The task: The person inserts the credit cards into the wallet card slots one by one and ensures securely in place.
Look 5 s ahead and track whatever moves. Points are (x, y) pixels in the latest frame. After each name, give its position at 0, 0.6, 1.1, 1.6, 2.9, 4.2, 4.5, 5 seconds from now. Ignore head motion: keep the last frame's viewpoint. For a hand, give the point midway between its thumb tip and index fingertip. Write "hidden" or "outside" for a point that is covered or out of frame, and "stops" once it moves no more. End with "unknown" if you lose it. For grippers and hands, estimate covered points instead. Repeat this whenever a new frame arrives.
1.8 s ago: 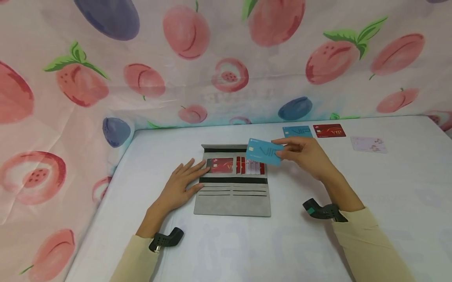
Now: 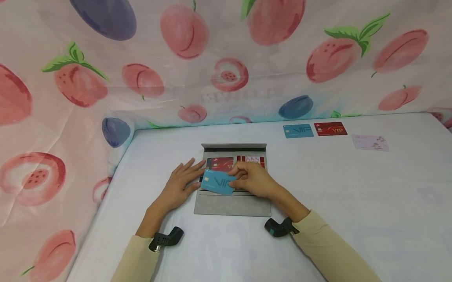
blue VIP card: (218, 183) (215, 186) (216, 188) (215, 189) stops
right hand: (230, 180) (226, 181) (226, 184) (226, 186) (225, 190) (226, 186) (246, 166) (309, 138)

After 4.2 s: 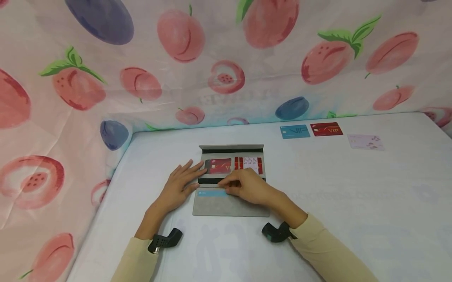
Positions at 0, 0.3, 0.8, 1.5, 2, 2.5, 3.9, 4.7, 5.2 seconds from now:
pale pink patterned card: (366, 142) (366, 142) (366, 142) (366, 142) (361, 141) (359, 140) (360, 140) (320, 137) (303, 141)
right hand: (224, 187) (244, 166) (305, 138) (354, 132) (366, 137) (364, 140) (371, 135) (331, 133) (312, 137)

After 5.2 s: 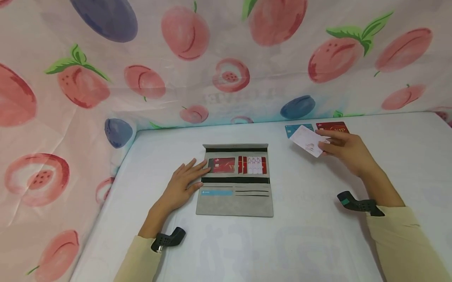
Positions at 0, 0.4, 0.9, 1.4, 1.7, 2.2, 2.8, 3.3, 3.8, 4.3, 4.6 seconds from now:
pale pink patterned card: (309, 141) (294, 145) (277, 156) (262, 167) (254, 178) (252, 185) (252, 186) (251, 188) (251, 189) stops
right hand: (319, 137) (303, 142) (285, 152) (270, 163) (262, 173) (259, 179) (260, 182) (259, 183) (260, 185) (260, 188) (258, 189)

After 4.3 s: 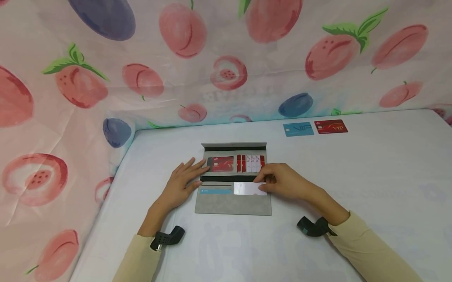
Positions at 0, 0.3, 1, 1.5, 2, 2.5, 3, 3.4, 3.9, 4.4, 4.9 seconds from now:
right hand: (258, 186) (257, 188) (257, 192) (257, 191) (257, 191) (257, 192) (257, 191) (256, 191) (256, 190) (273, 158) (297, 132)

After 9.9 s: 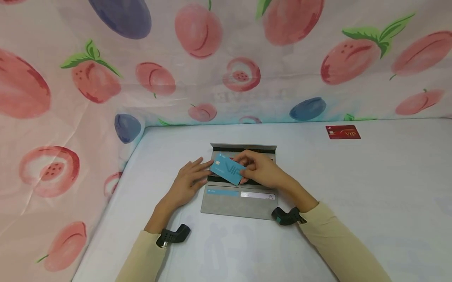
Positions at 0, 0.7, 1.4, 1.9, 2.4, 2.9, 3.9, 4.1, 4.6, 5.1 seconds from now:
blue VIP card: (227, 169) (226, 174) (225, 177) (224, 178) (224, 179) (224, 180) stops
right hand: (238, 167) (235, 171) (233, 173) (232, 172) (231, 172) (231, 175) (231, 181) stops

